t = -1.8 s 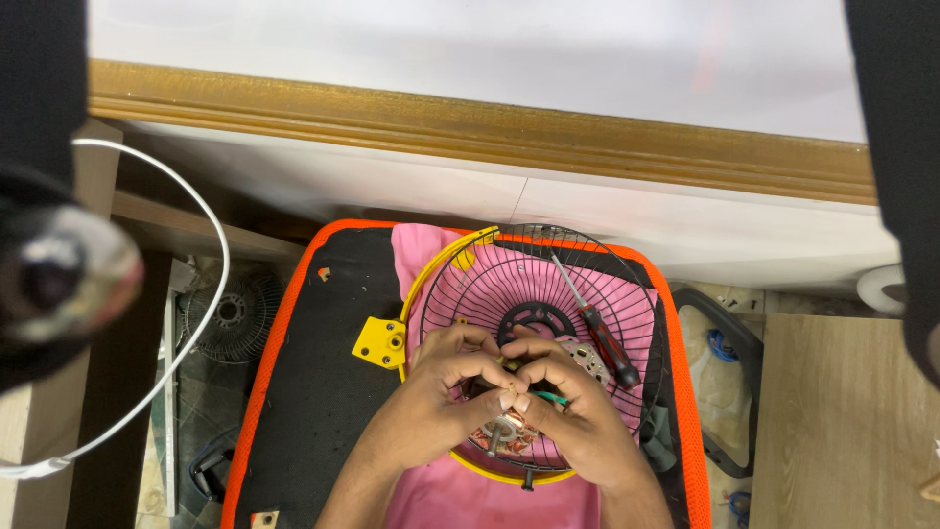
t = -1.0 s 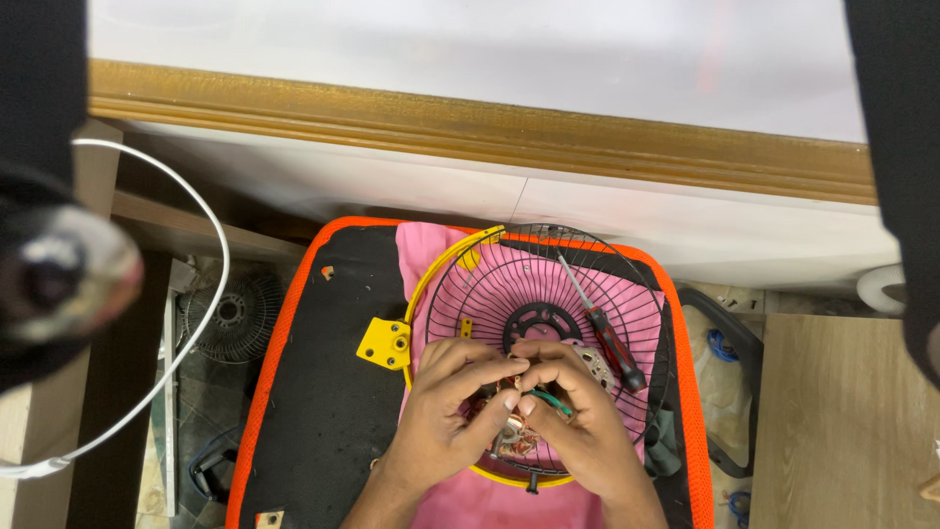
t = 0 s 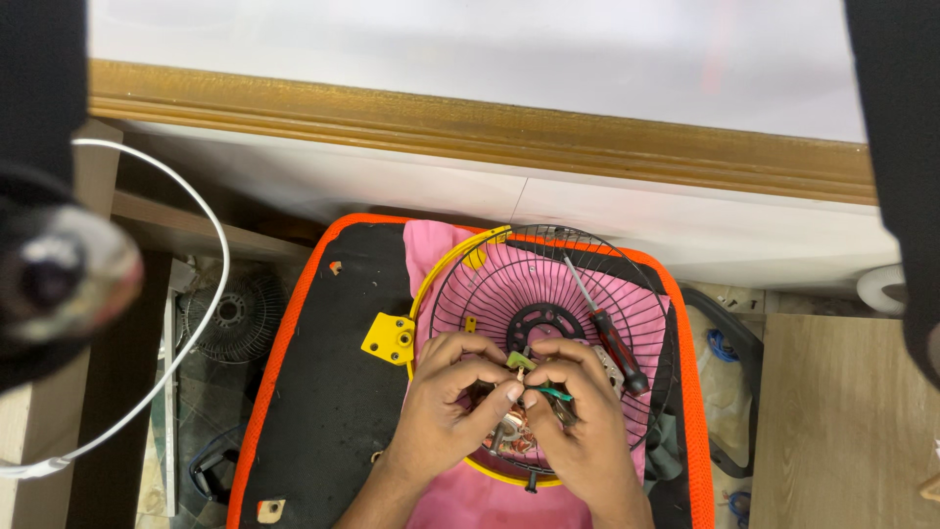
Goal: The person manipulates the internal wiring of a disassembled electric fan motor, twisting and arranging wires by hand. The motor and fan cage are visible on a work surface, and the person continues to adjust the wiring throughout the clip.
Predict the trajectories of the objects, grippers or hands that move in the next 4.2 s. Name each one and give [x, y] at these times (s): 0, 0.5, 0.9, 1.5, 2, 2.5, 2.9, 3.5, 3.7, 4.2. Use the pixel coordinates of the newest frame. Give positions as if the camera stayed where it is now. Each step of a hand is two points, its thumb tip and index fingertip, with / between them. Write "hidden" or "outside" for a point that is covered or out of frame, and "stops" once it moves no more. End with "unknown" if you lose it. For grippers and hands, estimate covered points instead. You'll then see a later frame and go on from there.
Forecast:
left hand: [517, 393]/[509, 381] [512, 398]/[516, 381] [531, 409]/[530, 392] stops
right hand: [532, 395]/[533, 379] [536, 387]/[547, 370] [536, 399]/[533, 387] [544, 398]/[541, 384] [542, 396]/[528, 385] [547, 399]/[532, 394] [552, 402]/[538, 402] [556, 401]/[541, 397] [560, 406]/[551, 387] [547, 405]/[536, 405]

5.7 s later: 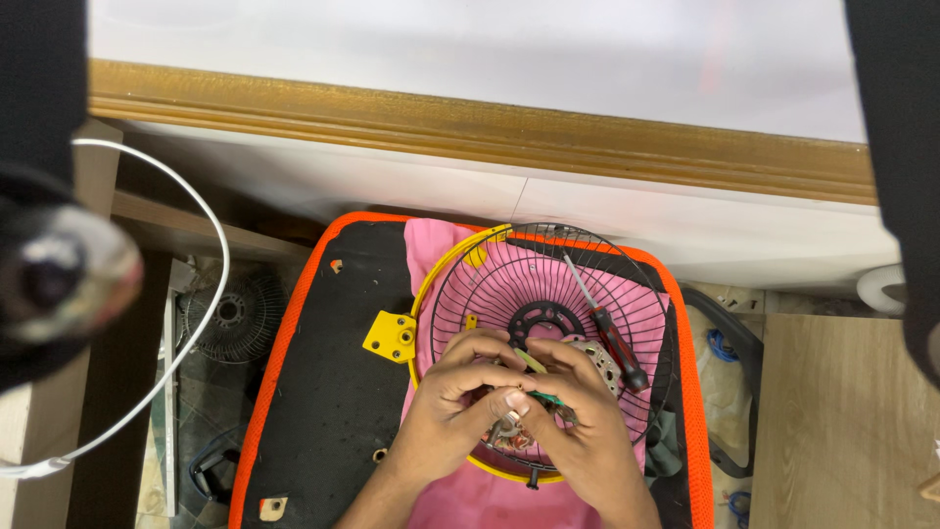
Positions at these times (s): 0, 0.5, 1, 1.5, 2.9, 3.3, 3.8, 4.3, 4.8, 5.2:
left hand: [523, 400]/[530, 386] [524, 404]/[529, 387] [521, 395]/[521, 379] [516, 388]/[514, 376] [522, 391]/[521, 381] [518, 402]/[524, 389] [522, 401]/[526, 393] [521, 396]/[525, 391] [526, 397]/[528, 391] [525, 405]/[531, 396]

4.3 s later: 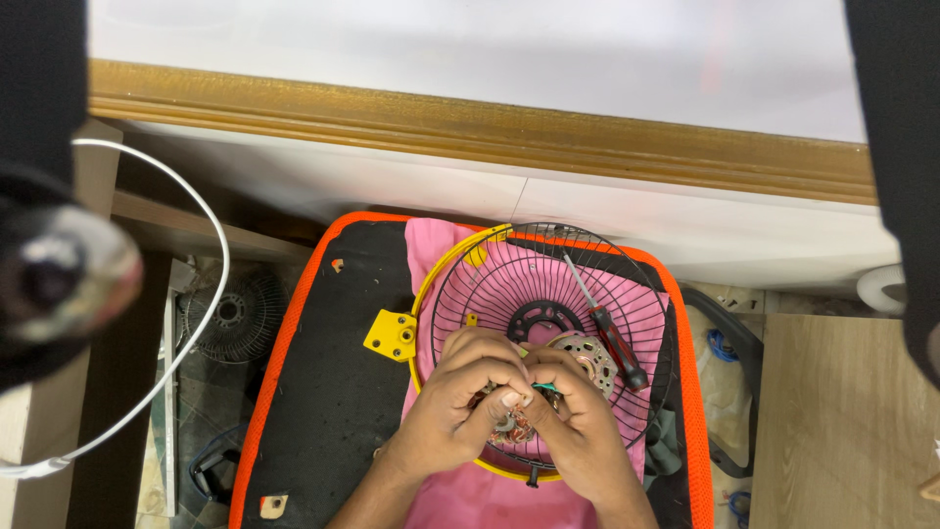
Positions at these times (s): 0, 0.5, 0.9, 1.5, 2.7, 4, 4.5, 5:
left hand: [521, 395]/[525, 390] [526, 396]/[527, 390] [524, 404]/[531, 395] [524, 399]/[529, 395] [509, 384]/[511, 372] [502, 384]/[504, 371] [505, 389]/[507, 377] [533, 411]/[534, 388]
right hand: [518, 395]/[514, 384] [517, 396]/[514, 385] [521, 400]/[518, 386] [521, 398]/[519, 384] [517, 391]/[517, 376] [521, 393]/[521, 377] [522, 395]/[522, 382] [533, 408]/[529, 388]

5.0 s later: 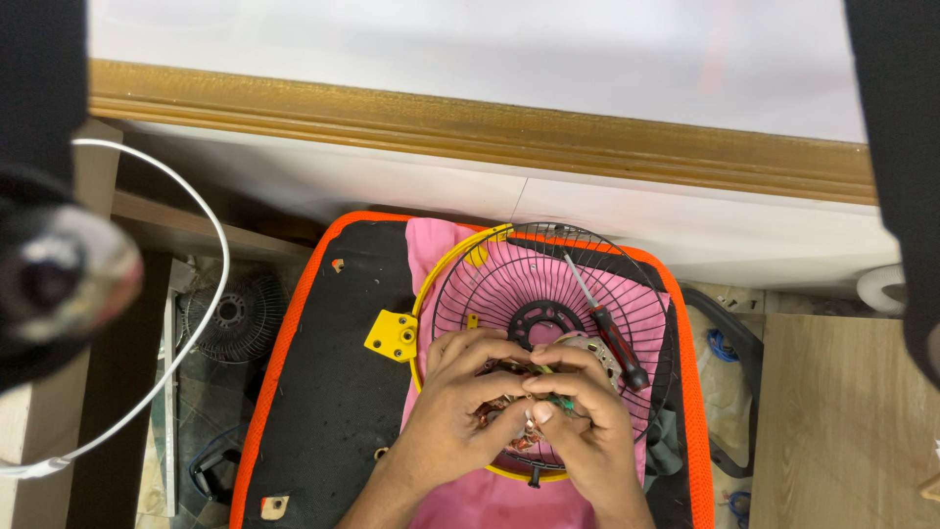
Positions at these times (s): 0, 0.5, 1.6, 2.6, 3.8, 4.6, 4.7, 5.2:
left hand: [532, 411]/[533, 388] [531, 415]/[531, 400] [494, 372]/[502, 352] [511, 395]/[518, 376] [517, 404]/[513, 392] [504, 393]/[500, 379] stops
right hand: [532, 408]/[528, 388] [527, 416]/[527, 405] [518, 394]/[523, 375] [509, 399]/[509, 376] [511, 405]/[508, 388] [526, 400]/[528, 379] [527, 401]/[529, 381] [531, 401]/[536, 384]

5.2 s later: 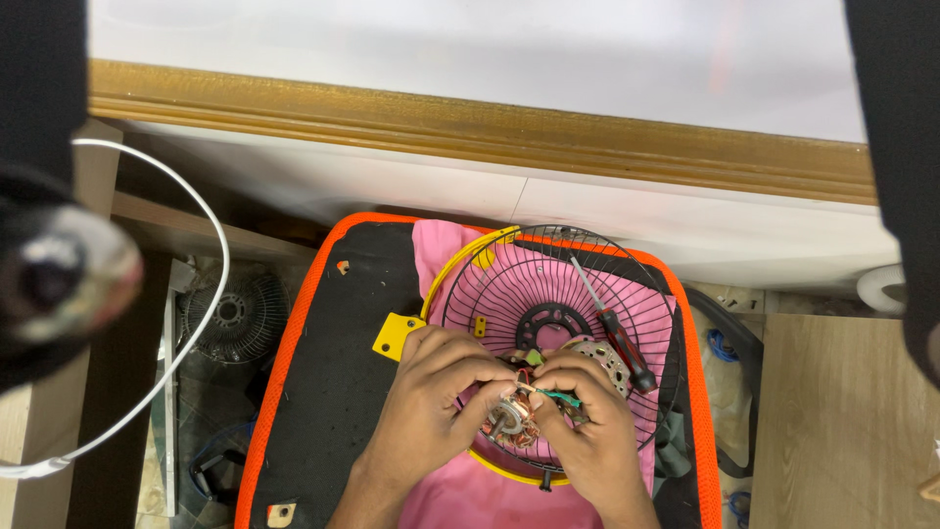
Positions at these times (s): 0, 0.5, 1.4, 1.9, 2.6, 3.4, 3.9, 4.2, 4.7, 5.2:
fan motor with copper windings and wires: [515, 413] [516, 413] [519, 415] [518, 415] [516, 417] [517, 407] [516, 380] [511, 375] [503, 368] [502, 372]
round perforated metal motor cap: [599, 363] [599, 363] [599, 363] [599, 363] [599, 363] [599, 363] [584, 369] [581, 374] [628, 373] [604, 399]
left hand: [512, 392]/[505, 379] [511, 390]/[508, 373] [520, 405]/[515, 395] [523, 406]/[523, 388] [514, 402]/[523, 385] [537, 471]/[528, 353] [538, 424]/[501, 314] [527, 435]/[484, 300] [525, 411]/[484, 319] [520, 423]/[489, 328]
right hand: [534, 401]/[539, 384] [531, 399]/[533, 386] [532, 403]/[540, 392] [531, 404]/[534, 390] [531, 400]/[533, 390] [632, 392]/[642, 371] [583, 373]/[613, 326] [552, 405]/[614, 331] [579, 393]/[660, 341] [573, 439]/[616, 346]

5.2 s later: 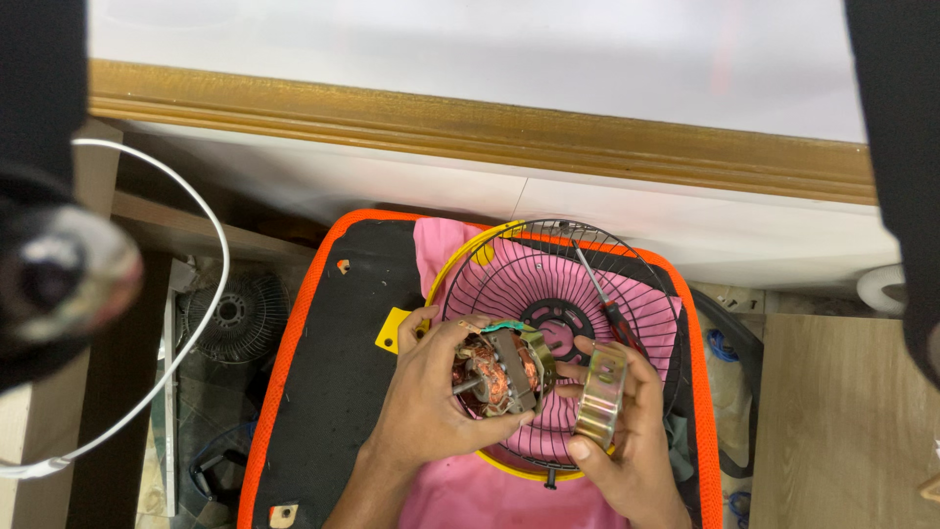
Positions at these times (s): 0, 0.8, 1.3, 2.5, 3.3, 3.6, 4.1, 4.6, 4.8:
fan motor with copper windings and wires: [501, 372] [516, 391] [531, 396] [541, 420] stops
round perforated metal motor cap: [602, 397] [544, 318] [536, 292] stops
left hand: [519, 422]/[488, 327] [528, 436]/[491, 331] [541, 458]/[506, 350] [539, 487]/[534, 374] [524, 473]/[528, 364] [524, 475]/[527, 368] [529, 483]/[532, 378] [533, 484]/[533, 367] [531, 474]/[530, 363]
right hand: [572, 437]/[614, 345] [515, 449]/[568, 348] [549, 471]/[571, 355] [584, 428]/[552, 369] [569, 462]/[578, 362] [573, 458]/[581, 365] [565, 467]/[572, 370] [568, 469]/[570, 383] [552, 480]/[576, 380]

